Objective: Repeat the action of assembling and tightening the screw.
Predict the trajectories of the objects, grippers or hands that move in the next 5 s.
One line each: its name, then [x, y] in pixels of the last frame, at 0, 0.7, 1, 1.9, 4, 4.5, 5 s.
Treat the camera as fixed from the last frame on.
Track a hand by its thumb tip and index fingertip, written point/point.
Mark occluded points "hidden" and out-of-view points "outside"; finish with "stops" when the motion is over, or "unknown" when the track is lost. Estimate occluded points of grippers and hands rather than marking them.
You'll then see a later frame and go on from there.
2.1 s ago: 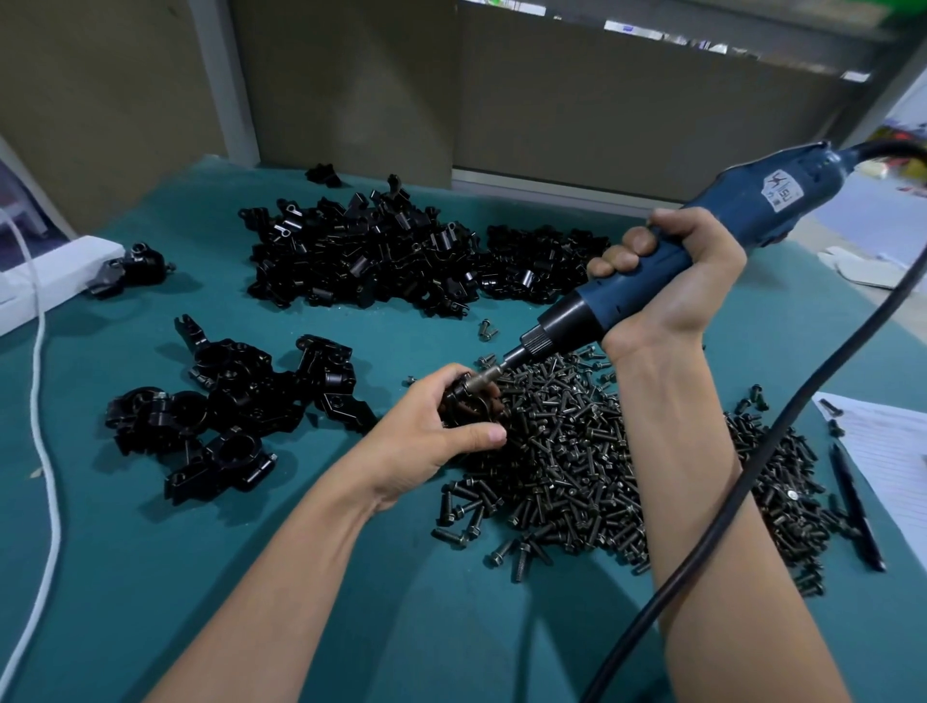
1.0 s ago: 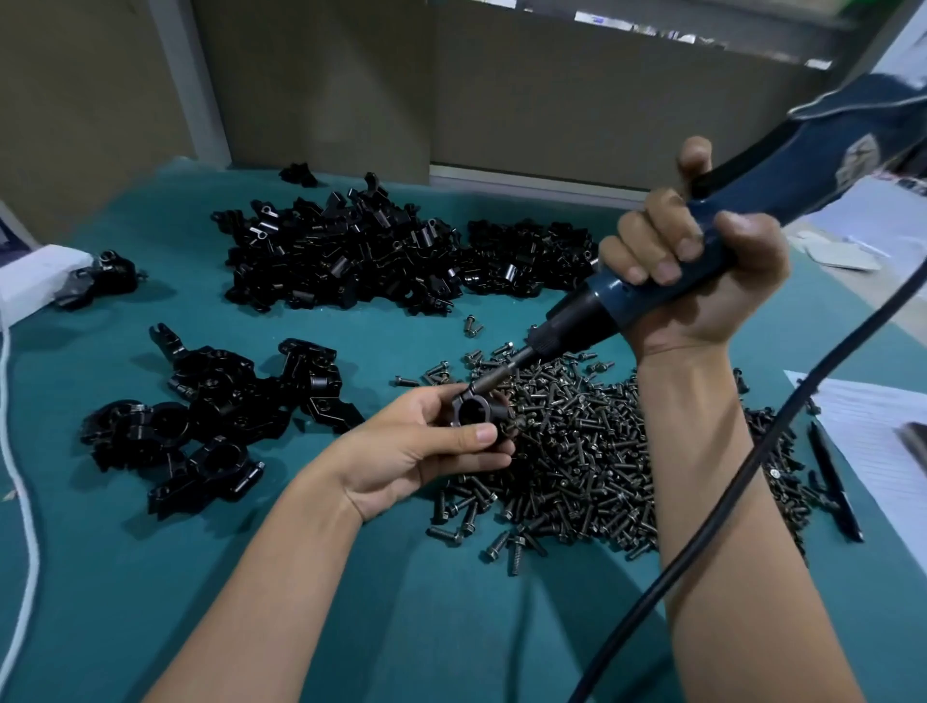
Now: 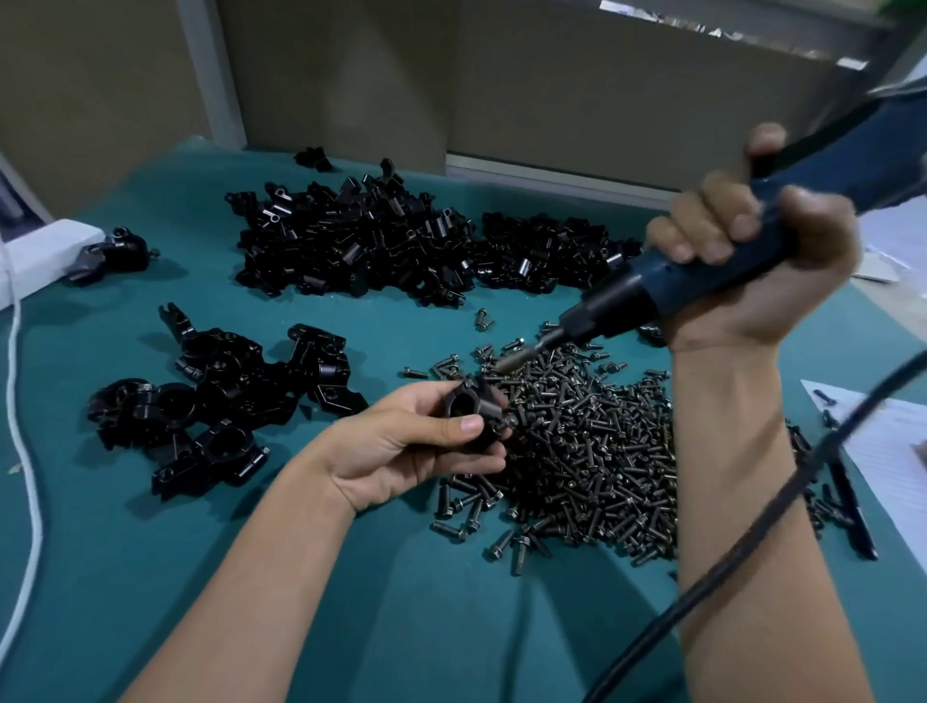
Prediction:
black clamp assembly with screws: [469, 412] [459, 368] [465, 377] [457, 391] [267, 340] stops
left hand: [485, 435]/[512, 410] [485, 403]/[484, 351] [495, 412]/[498, 362] [475, 365]/[495, 381] [406, 345]/[380, 283] unknown
right hand: [755, 194]/[738, 151] [708, 190]/[710, 174] [700, 192]/[706, 180] [688, 208]/[685, 192] unknown

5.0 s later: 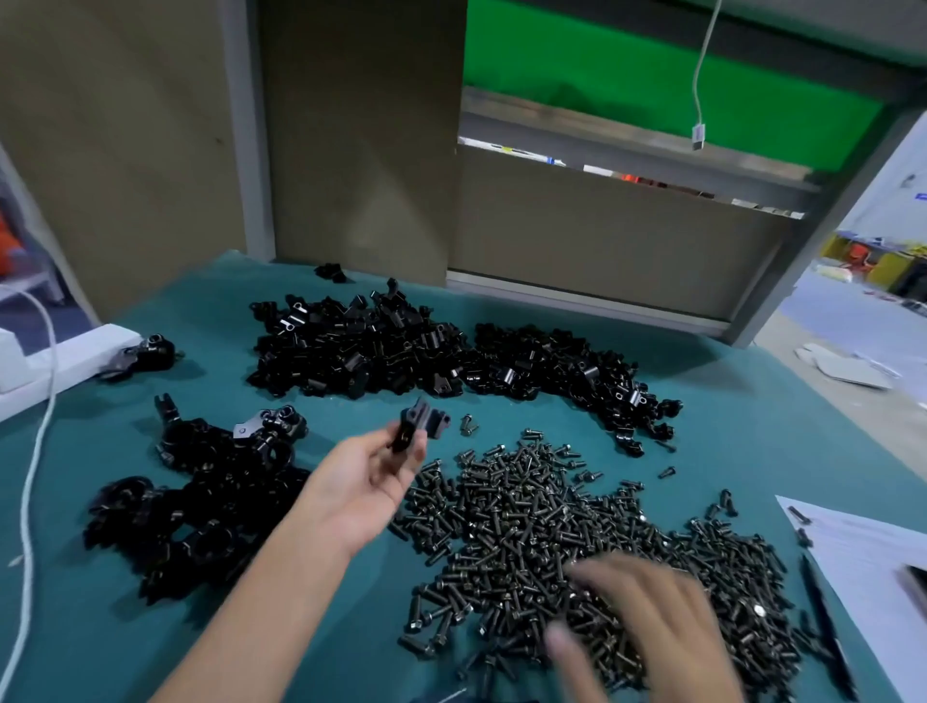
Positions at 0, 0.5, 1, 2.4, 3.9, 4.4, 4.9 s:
black clamp body: [417, 423] [427, 454] [456, 472] [427, 469] [438, 468] stops
black clamp cap: hidden [629, 438] [495, 466] [451, 445] [455, 456] stops
dark metal screw: hidden hidden hidden hidden [644, 506] [601, 469] [460, 428]
left hand: [405, 428]/[417, 418] [432, 464]/[425, 451] [468, 482]/[475, 460] [432, 438]/[457, 437] [437, 450]/[455, 452] [444, 455]/[459, 455] [449, 456]/[451, 449]
right hand: [539, 599]/[544, 583] [615, 443]/[641, 447] [490, 482]/[485, 451] [442, 469]/[449, 428] [658, 503]/[643, 506] [603, 465]/[604, 458] [457, 437]/[465, 436]

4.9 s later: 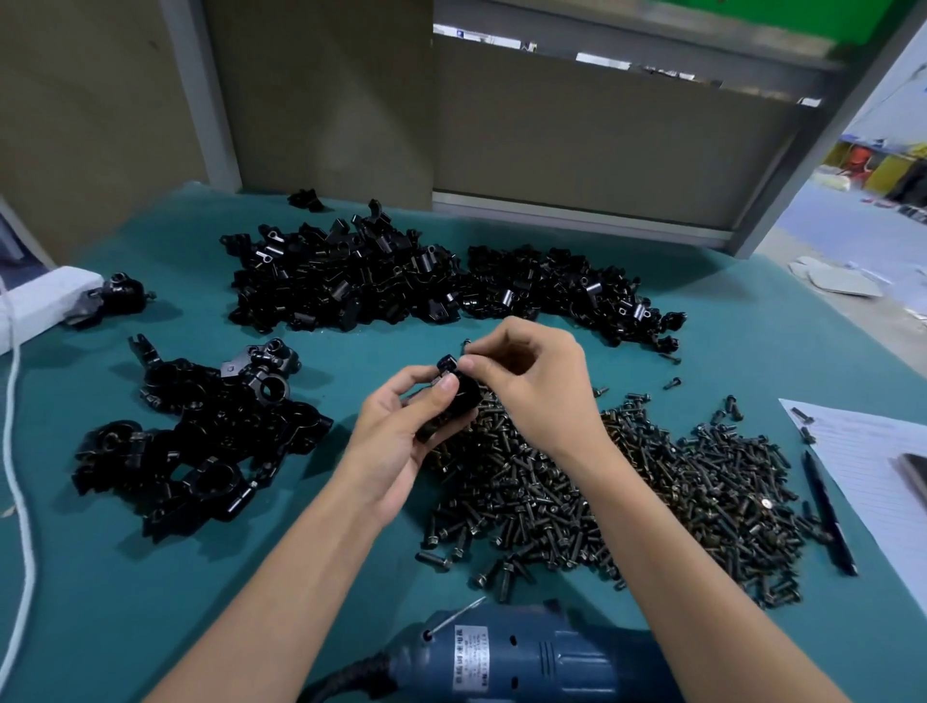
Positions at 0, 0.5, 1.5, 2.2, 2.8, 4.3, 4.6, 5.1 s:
blue electric screwdriver: [572, 659] [572, 659] [572, 659] [572, 659] [572, 659] [720, 287] [651, 282] [645, 286]
black clamp body: [446, 397] [436, 387] [439, 389] [436, 390] [435, 390] [423, 397] [425, 401] [431, 409]
black clamp cap: [465, 387] [452, 376] [456, 377] [453, 377] [452, 376] [439, 388] [439, 393] [446, 401]
dark metal screw: [462, 352] [445, 355] [445, 353] [440, 353] [439, 351] [429, 374] [428, 376] [438, 385]
dark metal screw: hidden hidden [537, 369] [482, 366] [471, 372] [461, 392] [459, 397] [468, 407]
left hand: [453, 383]/[453, 375] [435, 374]/[438, 372] [436, 370]/[449, 370] [431, 364]/[449, 366] [430, 369]/[446, 367] [456, 415]/[450, 368] [454, 423]/[450, 368] [464, 433]/[462, 374]
right hand: [460, 362]/[468, 360] [599, 376]/[583, 350] [541, 362]/[520, 373] [478, 358]/[487, 354] [466, 372]/[475, 376] [715, 232]/[713, 243] [626, 231]/[625, 257] [627, 235]/[628, 259]

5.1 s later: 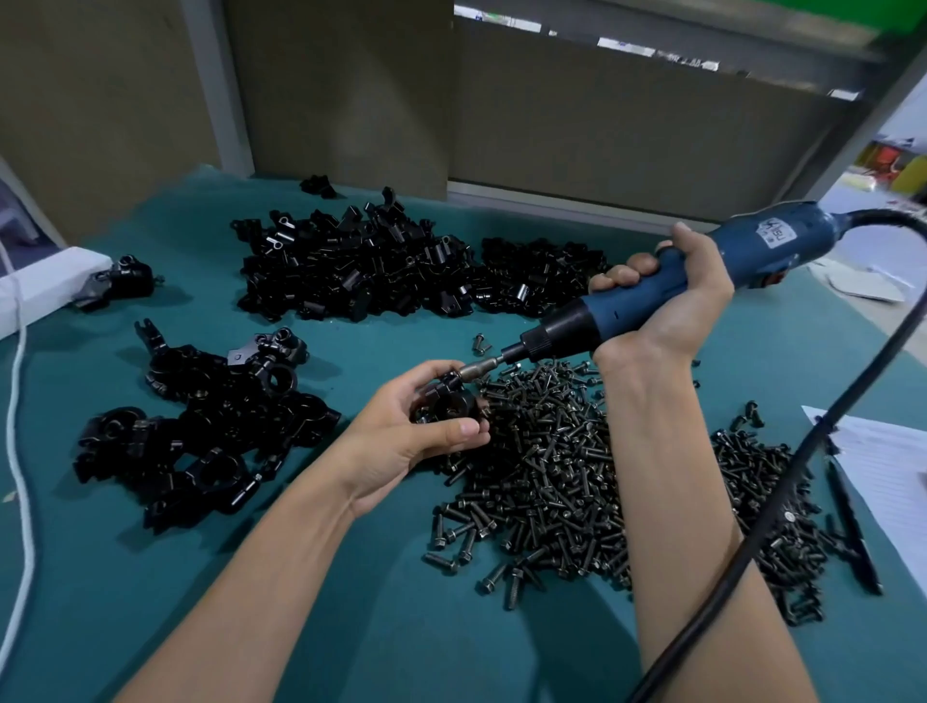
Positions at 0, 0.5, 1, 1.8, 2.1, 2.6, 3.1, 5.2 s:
blue electric screwdriver: [675, 284] [675, 278] [671, 279] [675, 266] [709, 251] [714, 259] [706, 252] [675, 316]
black clamp body: [442, 404] [445, 406] [444, 407] [455, 416] [456, 418] [430, 387] [438, 390] [393, 386]
black clamp cap: [458, 397] [460, 401] [460, 400] [471, 409] [472, 412] [446, 378] [451, 384] [395, 377]
dark metal screw: [481, 404] [484, 406] [483, 407] [493, 424] [494, 426] [470, 394] [472, 404] hidden
left hand: [476, 431]/[474, 369] [480, 436]/[482, 379] [480, 435]/[479, 377] [486, 441]/[494, 408] [480, 441]/[494, 404] [463, 414]/[468, 375] [470, 422]/[473, 384] [431, 390]/[412, 387]
right hand: [656, 229]/[656, 255] [650, 230]/[651, 251] [645, 233]/[650, 253] [638, 231]/[647, 250] [674, 228]/[668, 207] [687, 231]/[672, 217] [672, 235]/[662, 225] [575, 387]/[582, 317]

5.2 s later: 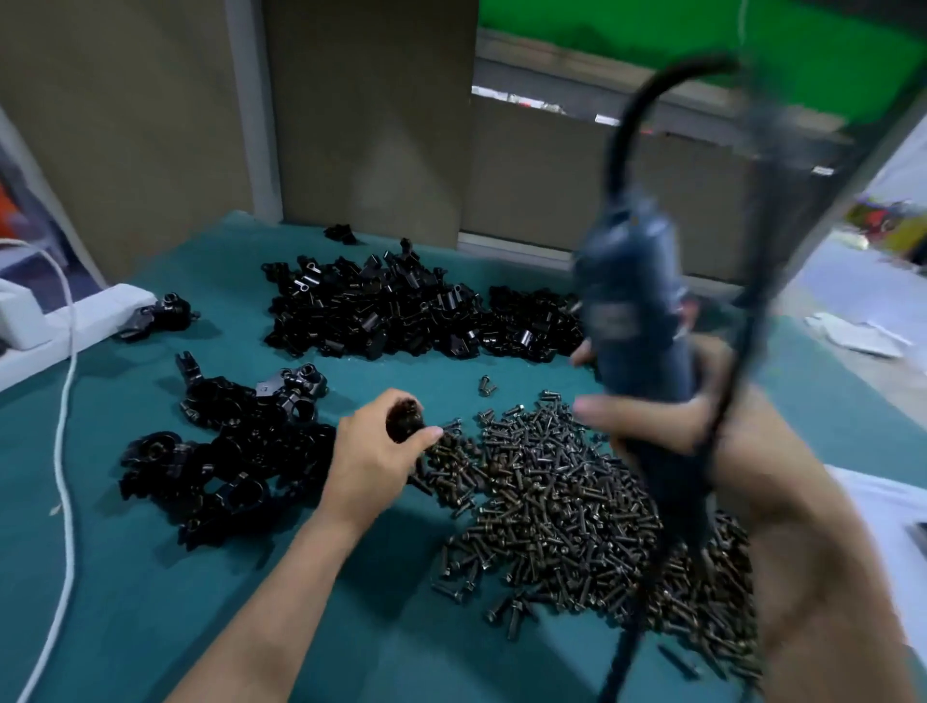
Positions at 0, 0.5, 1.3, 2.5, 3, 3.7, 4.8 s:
blue electric screwdriver: [655, 370] hidden hidden hidden [566, 661] stops
black clamp body: [403, 422] hidden hidden [314, 457] stops
black clamp cap: [410, 413] hidden hidden hidden hidden [347, 429] [347, 429]
black clamp cap: hidden hidden hidden hidden hidden [641, 377] [492, 396]

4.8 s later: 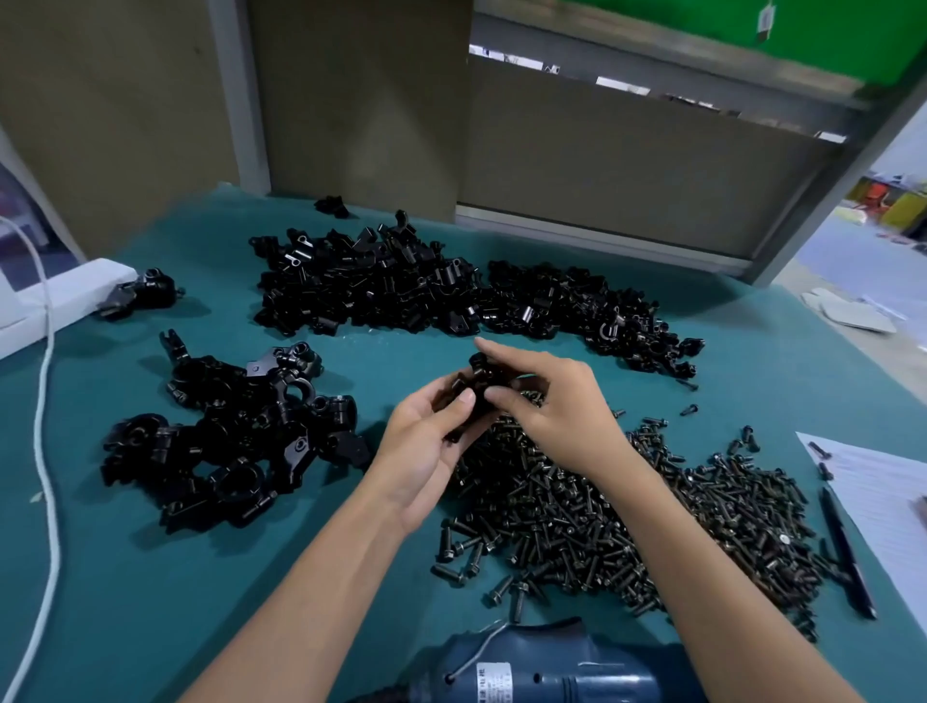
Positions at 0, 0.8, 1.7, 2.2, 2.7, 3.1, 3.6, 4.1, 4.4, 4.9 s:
black clamp cap: [492, 373] [475, 377] [471, 379] [473, 380] stops
dark metal screw: hidden hidden hidden [578, 395] [521, 352] [476, 363] [474, 368] [460, 364] stops
dark metal screw: hidden hidden hidden hidden hidden hidden hidden hidden [551, 395] [522, 379]
left hand: [471, 392]/[485, 374] [458, 378]/[469, 373] [456, 379]/[460, 373] [456, 380]/[462, 375] [458, 382]/[465, 374] [463, 386]/[466, 374] [467, 391]/[466, 376] [453, 379]/[458, 374] stops
right hand: [488, 391]/[478, 339] [467, 400]/[474, 369] [623, 397]/[601, 394] [583, 409]/[574, 394] [520, 352]/[524, 342] [472, 370]/[477, 360] [476, 372]/[479, 361] [599, 377]/[579, 349] [556, 394]/[552, 400] [528, 356]/[527, 360]

